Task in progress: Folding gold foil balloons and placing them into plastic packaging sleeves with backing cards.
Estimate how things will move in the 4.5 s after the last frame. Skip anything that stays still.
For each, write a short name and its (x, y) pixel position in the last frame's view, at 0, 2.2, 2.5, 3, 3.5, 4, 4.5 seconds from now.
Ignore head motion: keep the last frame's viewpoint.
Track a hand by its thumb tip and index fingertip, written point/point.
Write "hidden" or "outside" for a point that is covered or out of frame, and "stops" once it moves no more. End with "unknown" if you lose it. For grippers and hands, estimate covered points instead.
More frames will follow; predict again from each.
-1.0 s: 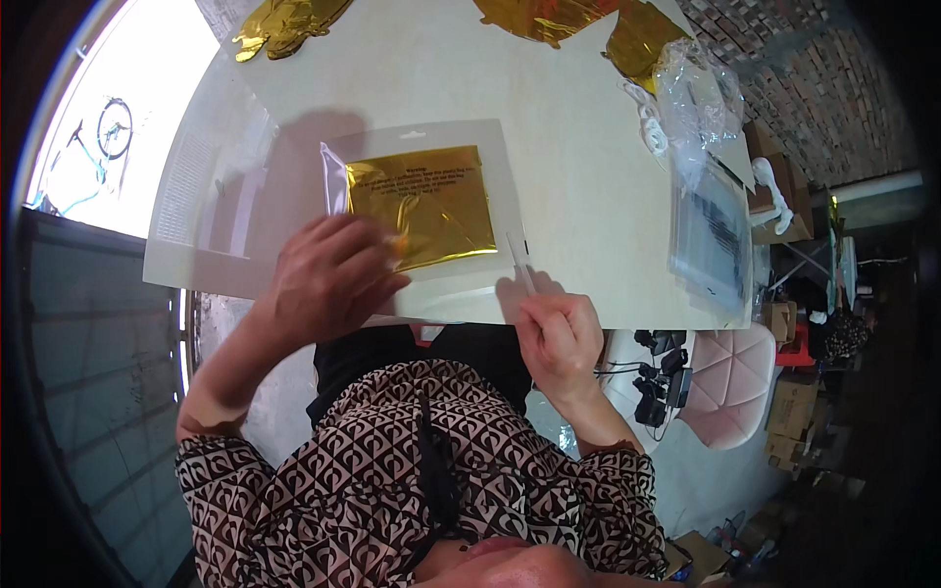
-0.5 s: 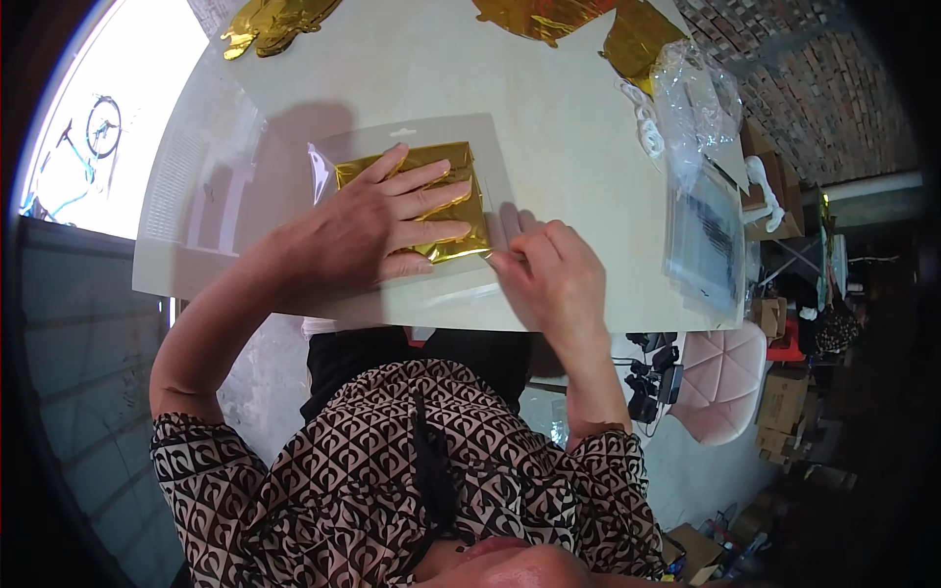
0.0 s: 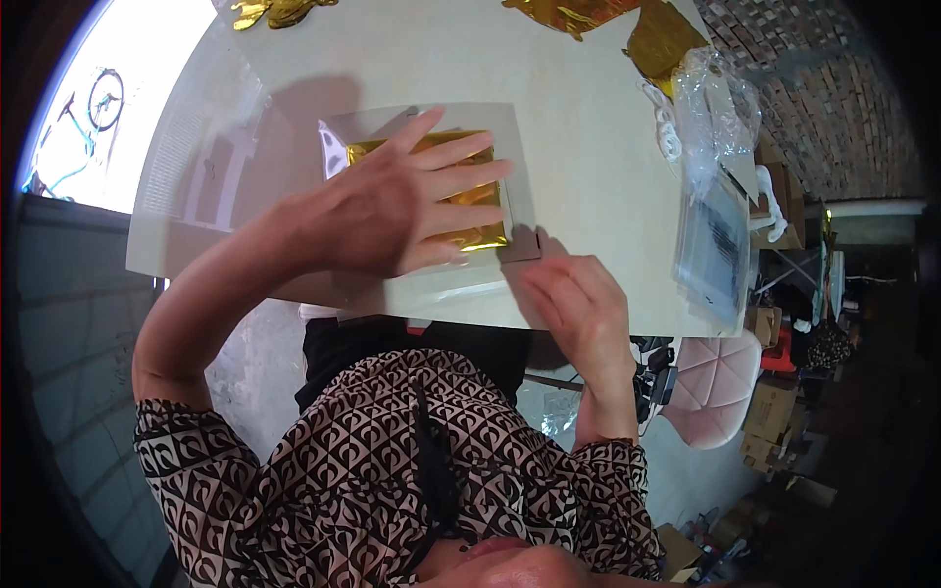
plastic sleeve with folded gold balloon and card: (429, 194) (442, 190) (439, 211) (439, 211) (432, 226) (422, 235) (458, 291)
left hand: (453, 247)/(494, 211) (480, 241)/(528, 201) (466, 278)/(518, 196) (358, 315)/(348, 282) (344, 286)/(334, 288) (390, 324)/(402, 295) (384, 356)/(369, 313)
right hand: (534, 281)/(538, 267) (526, 416)/(533, 414) (525, 357)/(547, 337) (521, 345)/(524, 290) (531, 273)/(551, 287) (561, 283)/(590, 296) (506, 351)/(492, 341)

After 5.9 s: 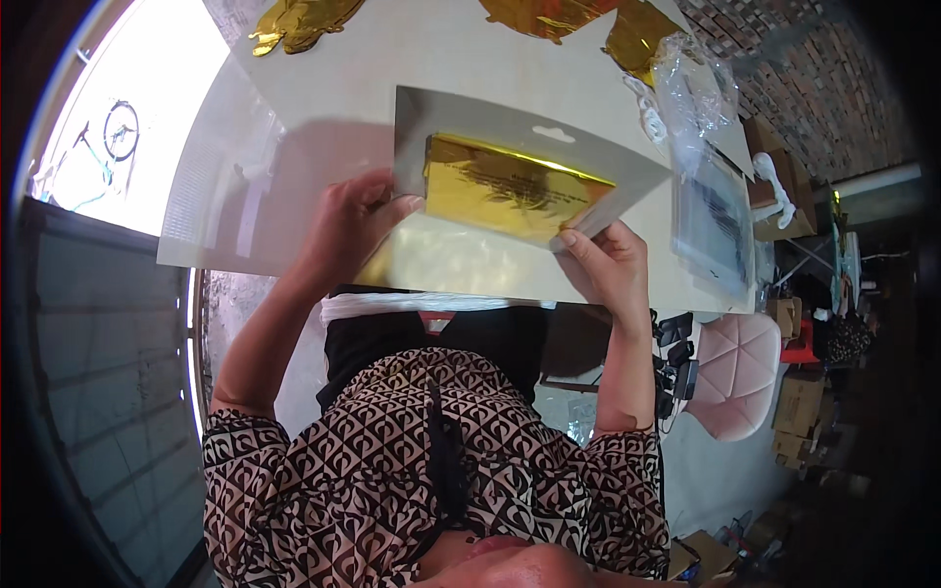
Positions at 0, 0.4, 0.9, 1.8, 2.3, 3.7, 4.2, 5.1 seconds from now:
plastic sleeve with folded gold balloon and card: (515, 176) (839, 265) (753, 302) hidden hidden hidden hidden hidden
gold foil letter A balloon: (547, 15) (547, 15) (547, 15) (547, 15) outside outside outside outside
left hand: (411, 203)/(387, 205) (352, 215)/(361, 196) (414, 362)/(423, 342) (382, 273)/(404, 243) outside (511, 17)/(506, 13) (513, 12)/outside (522, 18)/(520, 0)
right hand: (570, 238)/(569, 218) (787, 291)/(789, 290) (734, 307)/(731, 307) (564, 51)/(566, 25) (534, 50)/(535, 38) (537, 44)/(542, 25) (551, 21)/(558, 31) outside

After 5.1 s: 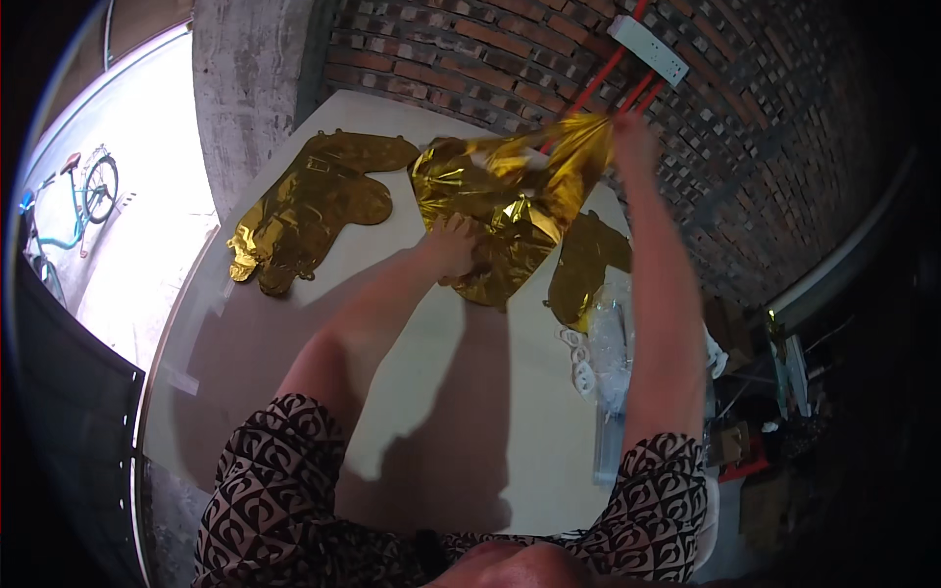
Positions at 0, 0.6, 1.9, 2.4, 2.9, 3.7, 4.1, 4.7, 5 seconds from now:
gold foil letter A balloon: (522, 169) (726, 213) (437, 427) (418, 405) (399, 402) (407, 386) (406, 395) (387, 385) (387, 385)
left hand: (480, 259)/(480, 236) (489, 236)/(478, 193) (358, 313)/(358, 303) (358, 373)/(362, 337) (356, 354)/(355, 329) (381, 449)/(387, 442) (337, 399)/(338, 377) (296, 240)/(293, 231) (287, 225)/(286, 222)
right hand: (611, 121)/(617, 120) (783, 102)/(788, 93) (488, 449)/(497, 412) (489, 431)/(488, 390) (434, 511)/(425, 489) (454, 461)/(447, 453) (420, 493)/(409, 458) (356, 319)/(344, 290) (334, 224)/(329, 215)

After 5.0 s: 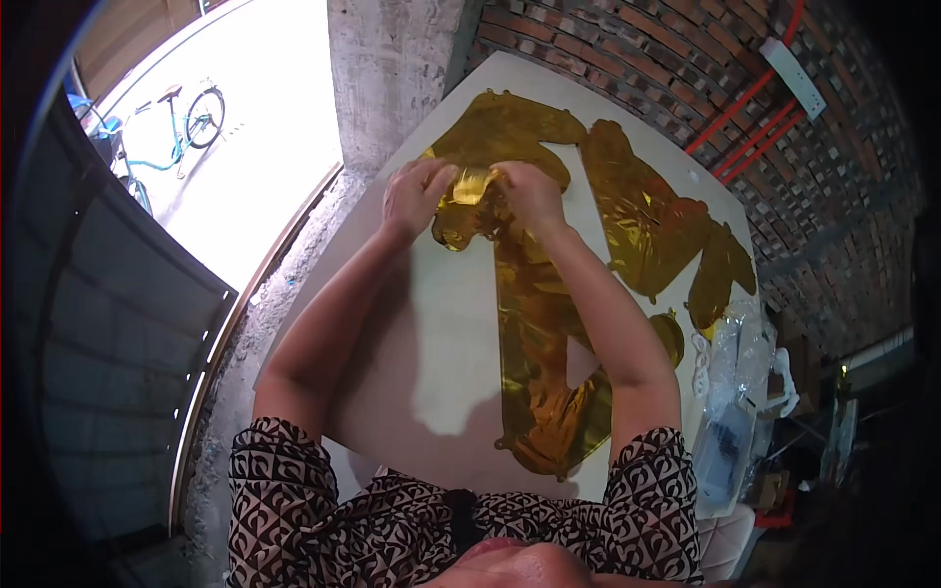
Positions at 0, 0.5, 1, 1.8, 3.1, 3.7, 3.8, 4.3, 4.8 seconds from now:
wide gold foil letter balloon: (493, 150) (557, 65) (635, 91) (630, 327) (573, 358) (575, 361) (567, 360) (575, 363) (609, 353)
left hand: (450, 172)/(446, 169) (471, 218)/(463, 208) (471, 223)/(458, 208) (587, 187)/(613, 226) (589, 314)/(593, 285) (586, 308)/(591, 293) (579, 308)/(584, 293) (578, 311)/(582, 299) (594, 292)/(597, 281)
right hand: (500, 180)/(494, 170) (618, 35)/(625, 36) (800, 16)/(795, 11) (600, 419)/(600, 401) (563, 458)/(564, 433) (555, 473)/(565, 443) (583, 432)/(590, 404) (695, 315)/(695, 311) (720, 280)/(727, 280)

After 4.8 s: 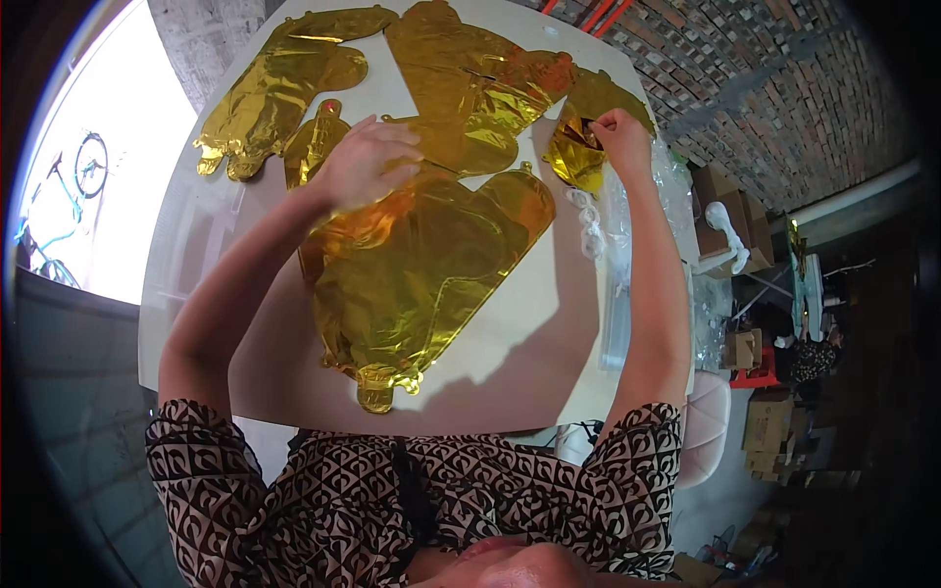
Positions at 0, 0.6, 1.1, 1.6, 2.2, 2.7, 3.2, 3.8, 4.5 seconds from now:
narrow gold foil letter balloon: (588, 129) (591, 120) (592, 126) (591, 118) (591, 120) (590, 122) (601, 120) (718, 76) (650, 227)
left hand: (412, 171)/(417, 158) (573, 133)/(550, 132) (572, 124)/(559, 132) (574, 114)/(564, 129) (573, 128)/(562, 125) (563, 141)/(565, 144) (574, 154)/(567, 149) (563, 180)/(562, 176) (646, 139)/(644, 191)
right hand: (594, 126)/(604, 126) (598, 129)/(592, 123) (581, 142)/(587, 143) (580, 129)/(587, 133) (589, 122)/(594, 132) (595, 114)/(598, 126) (620, 99)/(622, 106) (781, 52)/(780, 55) (618, 304)/(620, 280)

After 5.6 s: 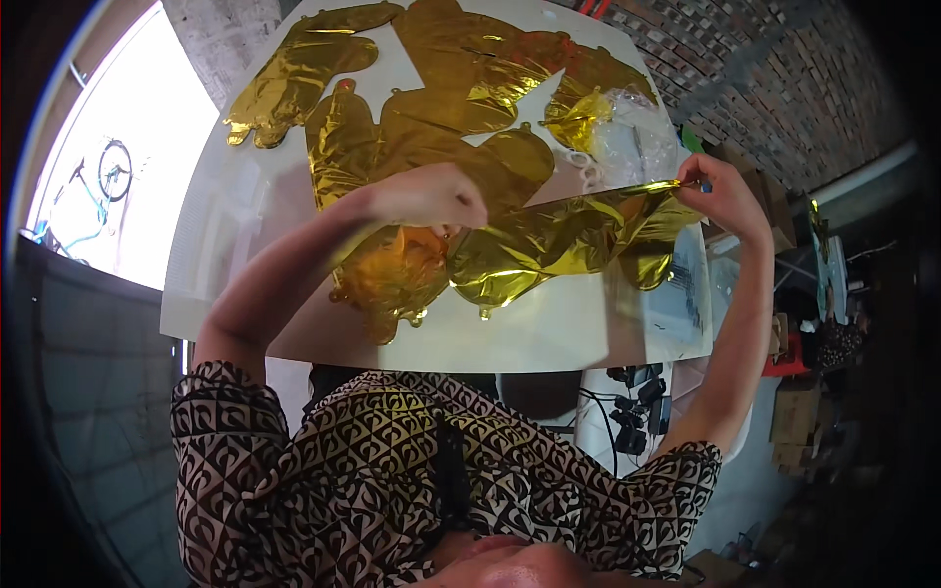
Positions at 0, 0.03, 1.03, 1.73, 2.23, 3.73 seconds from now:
narrow gold foil letter balloon: (576, 235) (576, 236) (566, 220) (558, 215) (556, 213) (565, 273)
left hand: (493, 226)/(482, 224) (484, 229)/(473, 229) (492, 256)/(466, 264) (489, 248)/(459, 263) (491, 250)/(464, 264) (482, 300)/(481, 289)
right hand: (680, 193)/(682, 186) (679, 193)/(682, 186) (483, 314)/(493, 299) (496, 307)/(517, 287) (472, 322)/(478, 299) (637, 241)/(638, 227)

